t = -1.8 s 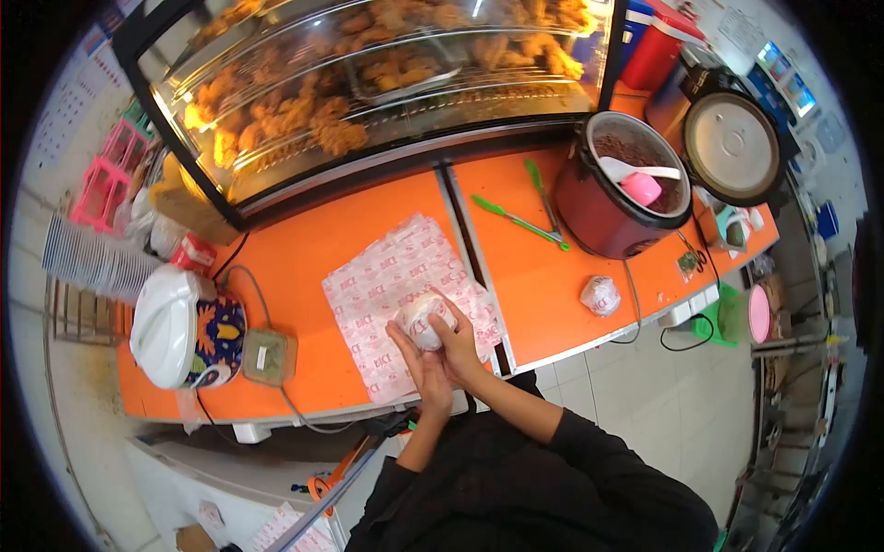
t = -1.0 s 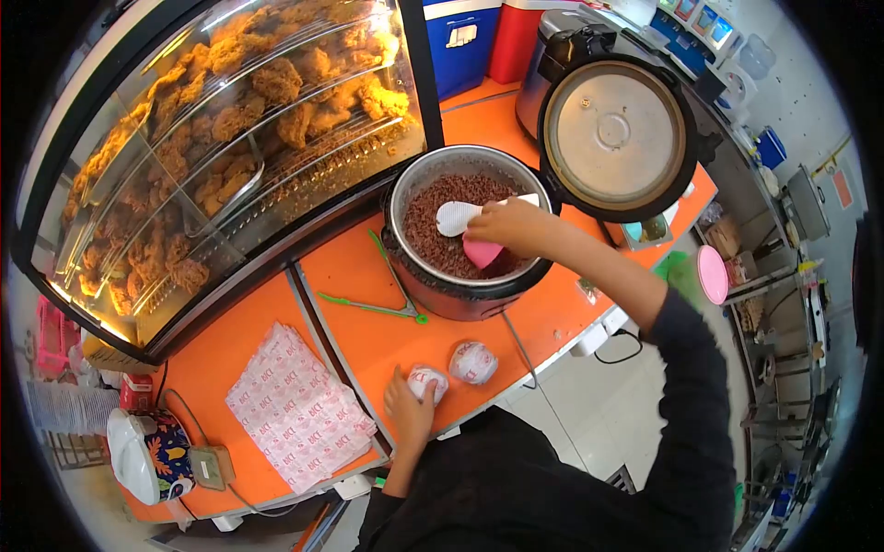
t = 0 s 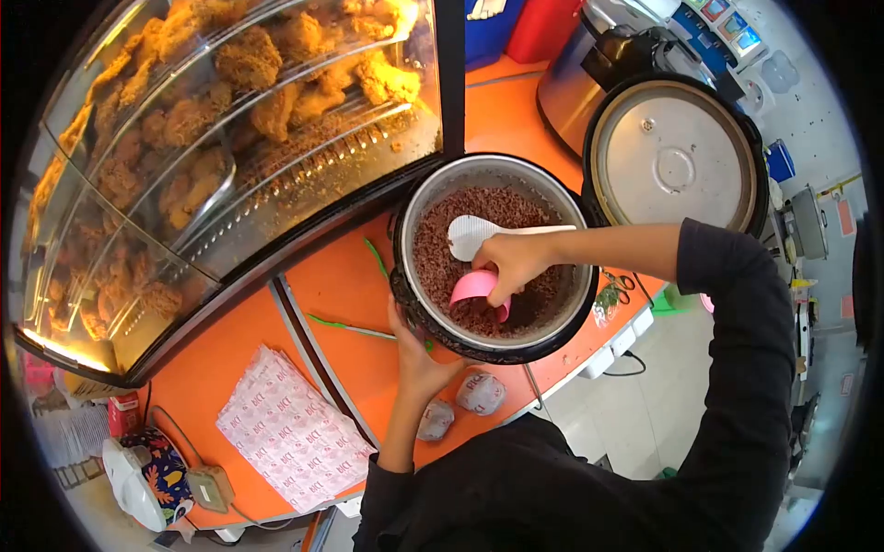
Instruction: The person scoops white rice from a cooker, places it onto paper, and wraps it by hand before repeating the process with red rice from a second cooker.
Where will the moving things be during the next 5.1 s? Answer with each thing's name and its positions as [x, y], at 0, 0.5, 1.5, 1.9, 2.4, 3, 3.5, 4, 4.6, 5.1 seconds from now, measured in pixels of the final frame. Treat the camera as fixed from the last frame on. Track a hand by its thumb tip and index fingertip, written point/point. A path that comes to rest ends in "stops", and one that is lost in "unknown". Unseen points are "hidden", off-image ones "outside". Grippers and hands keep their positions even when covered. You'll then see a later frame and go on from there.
small pink bowl: [479, 291] [457, 232] [472, 293] [476, 298] [552, 266] [454, 264] [530, 265] [521, 238] [522, 207] [537, 231]
white rice paddle: [495, 235] [495, 235] [495, 235] [495, 235] [495, 235] [499, 242] [593, 236] [598, 229] [610, 199] [589, 215]
left hand: [483, 358]/[390, 293] [461, 353]/[377, 277] [470, 357]/[395, 297] [463, 356]/[392, 293] [448, 318]/[467, 273] [389, 254]/[455, 207] [475, 223]/[520, 214] [475, 207]/[520, 187] [472, 182]/[529, 175] [498, 196]/[532, 187]
right hand: [498, 301]/[496, 288] [476, 263]/[487, 238] [487, 312]/[500, 290] [492, 309]/[497, 291] [590, 267]/[578, 277] [494, 240]/[495, 237] [626, 242]/[625, 287] [625, 244]/[639, 260] [636, 227]/[651, 237] [622, 248]/[624, 261]

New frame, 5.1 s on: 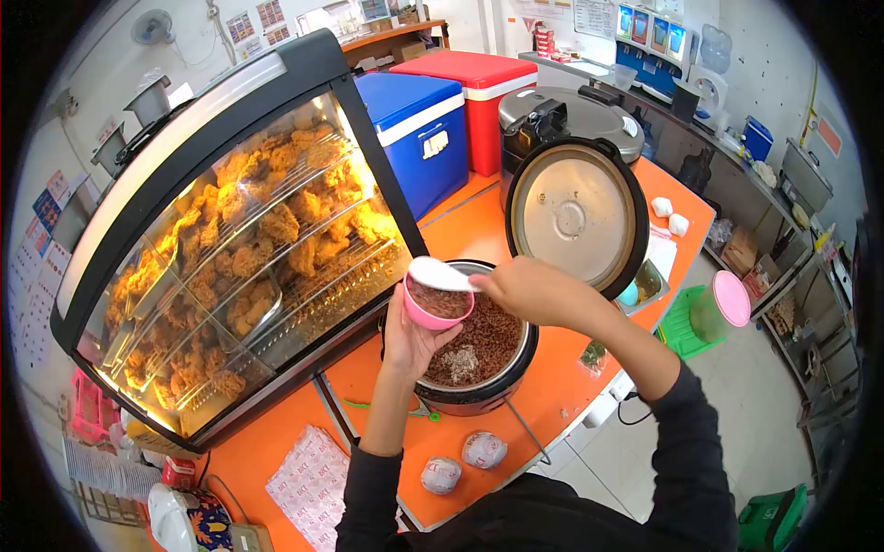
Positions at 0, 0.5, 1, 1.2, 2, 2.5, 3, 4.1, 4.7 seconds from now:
small pink bowl: [438, 299] [329, 384] [349, 496] [318, 506] [430, 363] stops
white rice paddle: [453, 279] [479, 339] [476, 311] stops
rice portion with printed paper wrapper: hidden hidden [326, 497] [326, 497] [326, 497] [347, 509] [350, 508] [350, 511] [358, 523]
left hand: [396, 284]/[434, 275] [312, 434]/[321, 375] [346, 533]/[295, 517] [349, 542]/[303, 527] [332, 551]/[329, 544] [343, 551]/[321, 544] [305, 536]/[307, 538] [357, 530]/[338, 524] [340, 549]/[328, 542]
right hand: [474, 290]/[500, 300] [478, 328]/[487, 322] [337, 489]/[320, 494] [316, 521]/[297, 503] [354, 479]/[336, 468] [375, 549]/[362, 546] [346, 492]/[352, 491] [334, 531]/[324, 525] [360, 532]/[345, 520]

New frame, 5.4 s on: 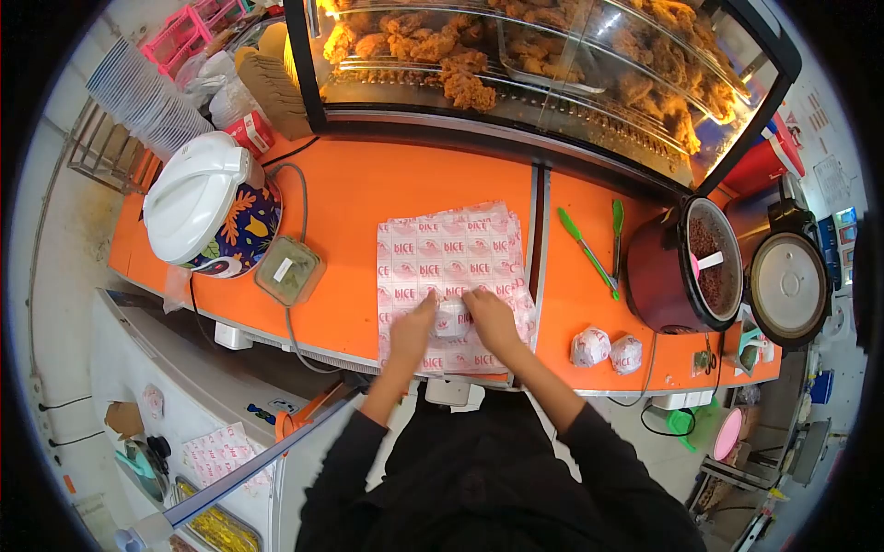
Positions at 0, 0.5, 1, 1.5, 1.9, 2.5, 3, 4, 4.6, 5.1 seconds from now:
small pink bowl: [693, 266] [693, 266] [693, 266] [679, 273] [711, 230] [701, 228] [682, 260] [684, 276] [697, 273] [678, 271]
rice portion with printed paper wrapper: [450, 319] [446, 311] [524, 316] [568, 307] stops
left hand: [422, 322]/[431, 299] [452, 340]/[421, 299] [544, 314]/[537, 300] [587, 303]/[577, 269] [673, 307]/[670, 226] [678, 303]/[661, 226] [676, 305]/[668, 231] [676, 314]/[667, 250] [678, 314]/[660, 241] [668, 312]/[667, 248]
right hand: [473, 310]/[466, 297] [450, 324]/[468, 289] [542, 330]/[556, 298] [692, 280]/[684, 258] [715, 243]/[724, 220] [704, 244]/[715, 235] [695, 260]/[693, 269] [700, 282]/[697, 280] [717, 274]/[706, 277] [687, 277]/[691, 277]

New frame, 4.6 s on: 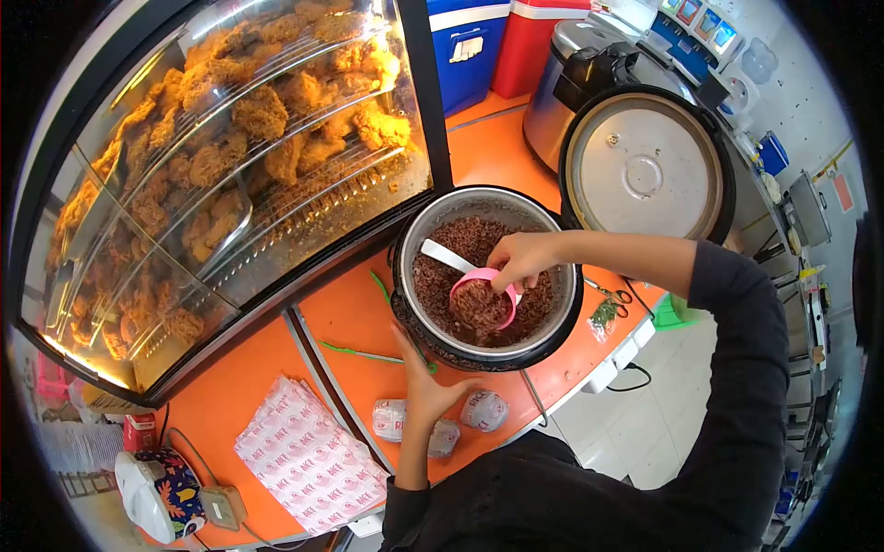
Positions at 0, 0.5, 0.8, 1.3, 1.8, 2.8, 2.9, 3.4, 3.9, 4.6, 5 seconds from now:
small pink bowl: [482, 299] [459, 315] [471, 323] [516, 264] [471, 319] [492, 294] [498, 288] [496, 256] [492, 253] [457, 266] [373, 428]
white rice paddle: [459, 262] [459, 262] [459, 262] [459, 262] [471, 273] [542, 255] [531, 252] [535, 239] [516, 254] [516, 217] [492, 277]
left hand: [479, 376]/[394, 326] [473, 373]/[411, 321] [479, 378]/[410, 323] [447, 289]/[487, 274] [428, 301]/[486, 283] [449, 263]/[493, 259] [467, 252]/[507, 258] [464, 237]/[500, 231] [469, 226]/[513, 239] [409, 263]/[448, 234] [316, 450]/[337, 402]
right hand: [496, 293]/[497, 293] [462, 328]/[479, 308] [478, 330]/[494, 318] [550, 278]/[535, 286] [466, 268]/[470, 253] [586, 263]/[595, 288] [582, 272]/[589, 294] [583, 254]/[601, 269] [544, 279]/[562, 290] [554, 252]/[569, 262] [401, 413]/[372, 379]

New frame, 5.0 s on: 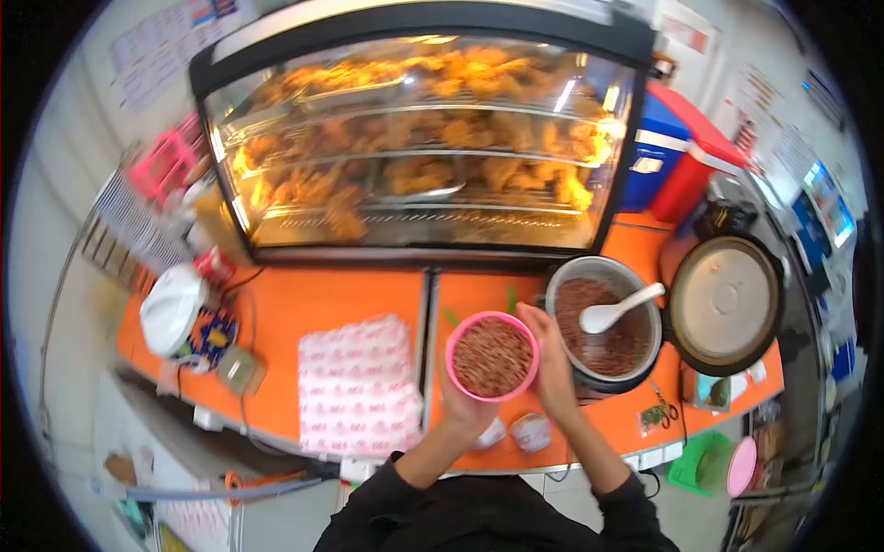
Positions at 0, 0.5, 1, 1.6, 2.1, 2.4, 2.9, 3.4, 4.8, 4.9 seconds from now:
small pink bowl: [492, 356] [343, 390] [534, 301] [582, 327] stops
left hand: [447, 342]/[483, 322] [338, 438]/[311, 402] [315, 446]/[318, 430] [327, 455]/[325, 446] [305, 446]/[307, 434] [302, 399]/[304, 401] [365, 438]/[344, 408] [363, 431]/[343, 408] [324, 397]/[322, 387] [326, 385]/[328, 373]
right hand: [540, 338]/[526, 314] [338, 401]/[339, 376] [528, 307]/[556, 278] [345, 441]/[346, 429] [391, 451]/[385, 440] [382, 394]/[385, 393] [344, 361]/[342, 346] [340, 392]/[331, 388] [374, 397]/[377, 382] [369, 384]/[368, 373]

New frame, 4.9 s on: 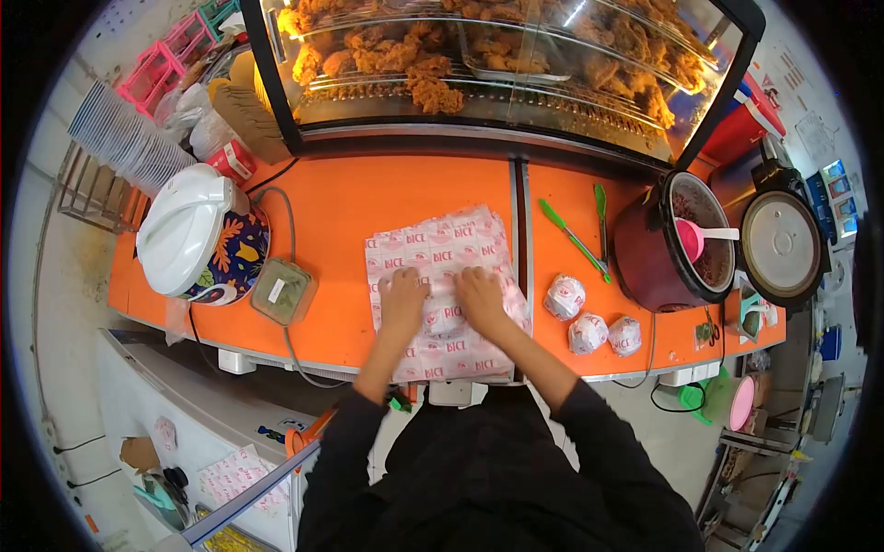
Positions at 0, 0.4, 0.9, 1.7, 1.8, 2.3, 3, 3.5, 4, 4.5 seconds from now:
small pink bowl: [688, 239] [688, 239] [688, 239] [686, 246] [690, 245] [674, 229] [680, 254] [670, 227] [669, 235] [666, 246]
rice portion with printed paper wrapper: [442, 315] [445, 319] [484, 302] [549, 265] [560, 264] stops
left hand: [414, 293]/[419, 277] [428, 332]/[413, 302] [486, 317]/[460, 292] [567, 268]/[537, 230] [577, 265]/[555, 217] [659, 266]/[651, 195] [655, 276]/[645, 208] [663, 272]/[650, 196] [659, 276]/[647, 200] [669, 281]/[650, 208]
right hand: [468, 287]/[469, 274] [473, 327]/[469, 303] [495, 302]/[503, 273] [694, 252]/[702, 251] [698, 266]/[705, 259] [684, 219]/[680, 236] [701, 248]/[696, 258] [677, 220]/[680, 233] [687, 234]/[685, 240] [682, 250]/[685, 247]

